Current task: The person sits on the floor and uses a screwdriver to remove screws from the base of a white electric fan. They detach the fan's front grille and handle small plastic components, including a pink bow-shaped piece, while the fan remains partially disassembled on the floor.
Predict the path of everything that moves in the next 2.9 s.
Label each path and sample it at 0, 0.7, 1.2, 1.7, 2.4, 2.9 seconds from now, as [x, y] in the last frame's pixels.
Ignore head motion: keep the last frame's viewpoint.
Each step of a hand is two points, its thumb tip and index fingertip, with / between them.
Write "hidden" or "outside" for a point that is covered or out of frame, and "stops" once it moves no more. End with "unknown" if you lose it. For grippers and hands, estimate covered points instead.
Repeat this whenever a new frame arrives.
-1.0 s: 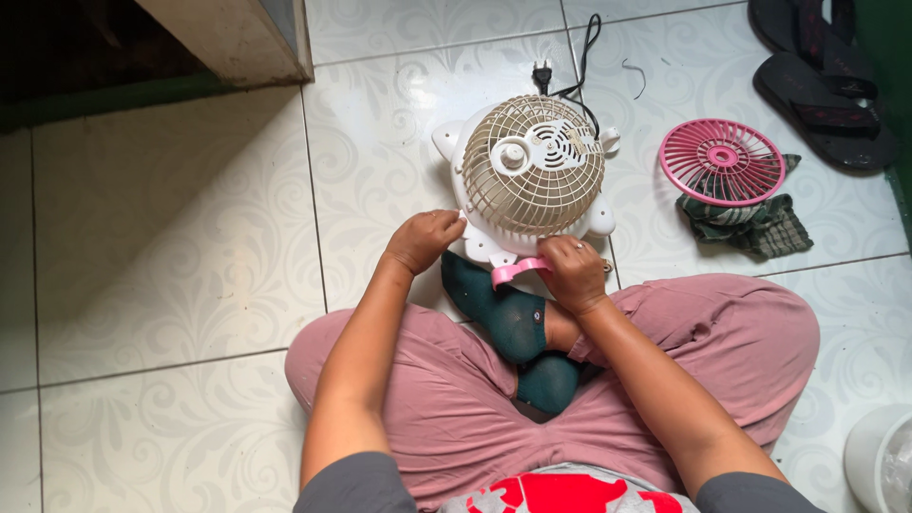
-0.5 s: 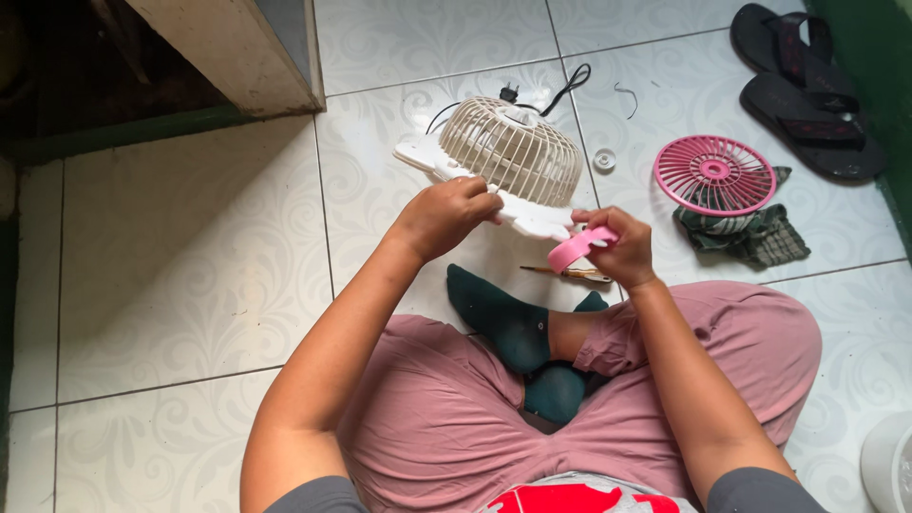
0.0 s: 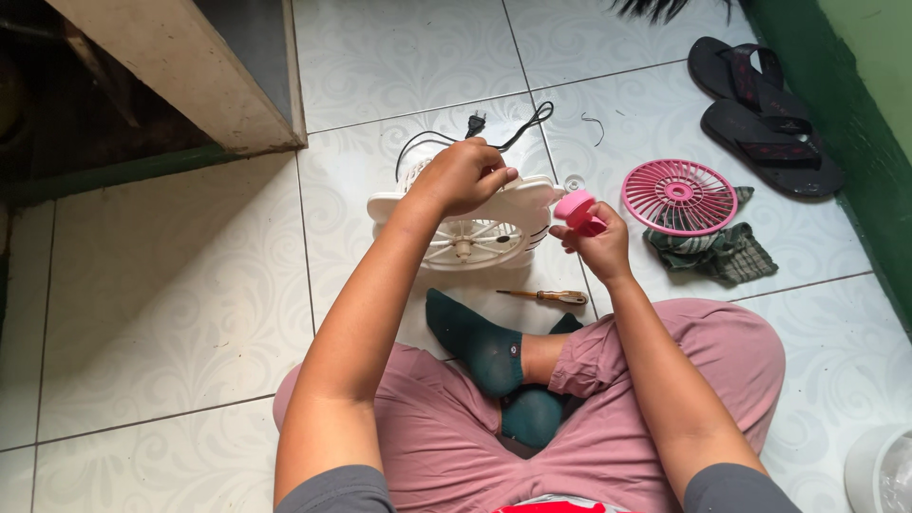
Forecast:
pink bow-shaped plastic piece: [579, 212] [592, 189] [580, 193] [537, 189] [594, 192] [543, 192]
left hand: [513, 175]/[500, 176] [508, 209]/[505, 169] [506, 208]/[501, 167] [510, 216]/[507, 170] [513, 212]/[505, 168] [510, 206]/[507, 171]
right hand: [555, 230]/[574, 220] [610, 204]/[587, 186] [592, 209]/[572, 191] [548, 208]/[556, 181] [567, 207]/[580, 185] [551, 189]/[529, 203]

